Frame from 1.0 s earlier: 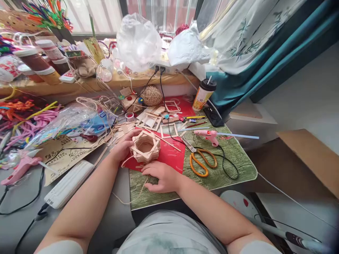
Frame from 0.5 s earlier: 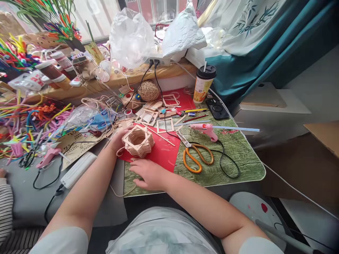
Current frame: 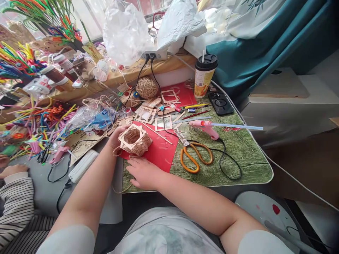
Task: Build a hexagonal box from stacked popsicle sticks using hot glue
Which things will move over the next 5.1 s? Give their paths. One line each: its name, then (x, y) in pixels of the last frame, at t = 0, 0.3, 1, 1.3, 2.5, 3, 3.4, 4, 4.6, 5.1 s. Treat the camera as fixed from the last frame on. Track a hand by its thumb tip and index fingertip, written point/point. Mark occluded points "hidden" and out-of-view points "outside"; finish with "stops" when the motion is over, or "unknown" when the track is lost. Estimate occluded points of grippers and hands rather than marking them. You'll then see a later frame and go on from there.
hexagonal popsicle stick box: (135, 140) (135, 140) (135, 141) (134, 140) (132, 139) (132, 140) (132, 141) (132, 141) (126, 144) (123, 149)
right hand: (130, 180)/(128, 170) (130, 181)/(129, 170) (139, 161)/(136, 160) (146, 151)/(148, 136) (143, 153)/(144, 141) stops

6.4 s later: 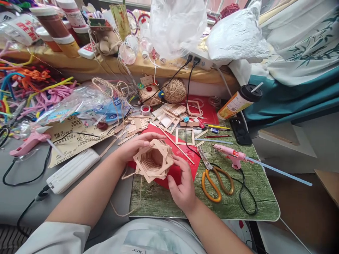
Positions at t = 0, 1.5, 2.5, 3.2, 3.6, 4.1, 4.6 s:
hexagonal popsicle stick box: (154, 160) (155, 161) (154, 161) (165, 151) (165, 148) (171, 153) (172, 150)
length of jute twine: (138, 206) (138, 206) (138, 206) (138, 206) (138, 206) (150, 197) (153, 191)
left hand: (151, 145)/(163, 138) (157, 147)/(166, 143) (157, 145)/(164, 143) (160, 137)/(161, 137) (159, 139)/(158, 136) (168, 172)/(175, 156) (169, 161)/(179, 154)
right hand: (171, 176)/(173, 161) (175, 153)/(168, 149) (175, 145)/(172, 144) (181, 152)/(182, 146) (185, 159)/(185, 155) (166, 171)/(165, 174) (167, 166)/(166, 170)

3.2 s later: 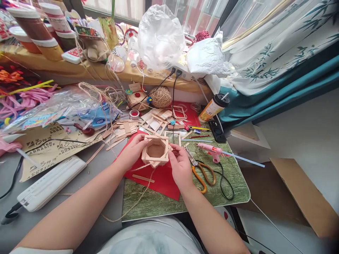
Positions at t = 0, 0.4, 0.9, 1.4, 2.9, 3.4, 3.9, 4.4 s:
hexagonal popsicle stick box: (156, 151) (156, 149) (162, 152) (162, 150) (161, 148) (161, 150) (165, 152) (159, 151)
length of jute twine: (139, 198) (139, 198) (147, 198) (149, 192) (167, 196) (171, 200) (169, 196) (166, 198)
left hand: (150, 139)/(151, 139) (150, 140)/(148, 138) (160, 170)/(166, 156) (160, 161)/(168, 154) (154, 158)/(156, 161) (153, 159)/(156, 162) (164, 153)/(163, 146) (150, 141)/(152, 134)
right hand: (170, 151)/(170, 146) (174, 157)/(174, 154) (158, 170)/(157, 174) (158, 166)/(158, 170) (162, 179)/(165, 186) (165, 184)/(172, 191) (164, 182)/(168, 187) (174, 164)/(171, 160)

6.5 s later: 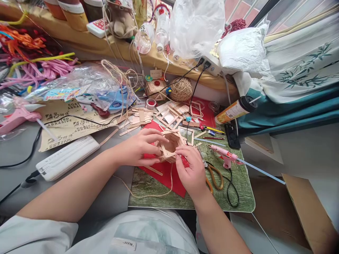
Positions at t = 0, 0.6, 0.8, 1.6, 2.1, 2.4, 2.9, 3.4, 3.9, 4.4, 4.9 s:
hexagonal popsicle stick box: (171, 145) (171, 146) (171, 146) (171, 148) (170, 148) (171, 148) (171, 148) (173, 147) (172, 147) (177, 146) (180, 147)
length of jute twine: (171, 190) (171, 189) (171, 189) (170, 186) (170, 185) (170, 187) (170, 186) (170, 186) (170, 185) (174, 186) (176, 187)
left hand: (157, 159)/(160, 157) (153, 143)/(152, 142) (140, 128)/(136, 125) (119, 114)/(117, 113) (156, 139)/(158, 138) (163, 139)/(162, 139) (163, 139)/(162, 140) (162, 138)/(164, 138) (161, 136)/(161, 135) (173, 147)/(176, 125) (178, 167)/(192, 138)
right hand: (179, 156)/(175, 155) (187, 153)/(186, 151) (188, 152)/(187, 150) (173, 157)/(173, 150) (172, 159)/(171, 158) (171, 160)/(170, 158) (172, 159)/(171, 158) (172, 158)/(171, 157) (171, 159)/(170, 158) (184, 162)/(188, 156) (191, 170)/(186, 171)

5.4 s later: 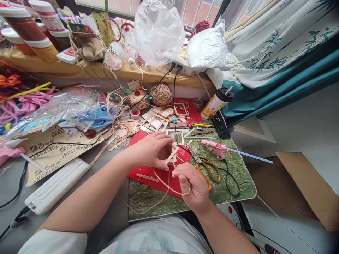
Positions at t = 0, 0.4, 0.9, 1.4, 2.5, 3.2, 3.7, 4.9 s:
left hand: (168, 171)/(176, 141) (169, 171)/(177, 141) (169, 171)/(176, 141) (168, 171)/(176, 139) (163, 168)/(171, 138) (176, 177)/(175, 172) (137, 122)/(134, 122) (158, 135)/(157, 131)
right hand: (180, 177)/(173, 176) (179, 185)/(170, 181) (184, 176)/(181, 171) (183, 167)/(184, 161) (169, 196)/(163, 184) (214, 187)/(207, 160) (200, 158)/(201, 145) (189, 152)/(188, 141)

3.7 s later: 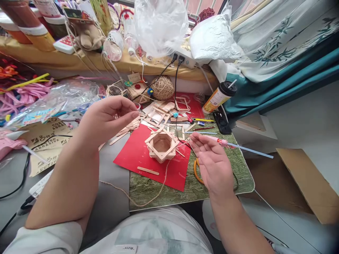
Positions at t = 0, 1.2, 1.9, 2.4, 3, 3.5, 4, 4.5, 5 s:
hexagonal popsicle stick box: (162, 146) (162, 146) (157, 145) (154, 145) (154, 144) (152, 140) (160, 140) stops
left hand: (137, 113)/(135, 114) (158, 129)/(157, 124) (160, 163)/(152, 133) (160, 162)/(151, 133) (158, 159)/(149, 132) (154, 152)/(145, 129) (155, 150)/(145, 128) (155, 160)/(140, 124) (155, 161)/(145, 126)
right hand: (201, 151)/(202, 138) (190, 146)/(189, 135) (179, 151)/(173, 145) (175, 151)/(171, 146) (173, 156)/(172, 152) (178, 159)/(176, 160) (163, 163)/(164, 166) (166, 162)/(165, 160) (165, 161)/(165, 159)

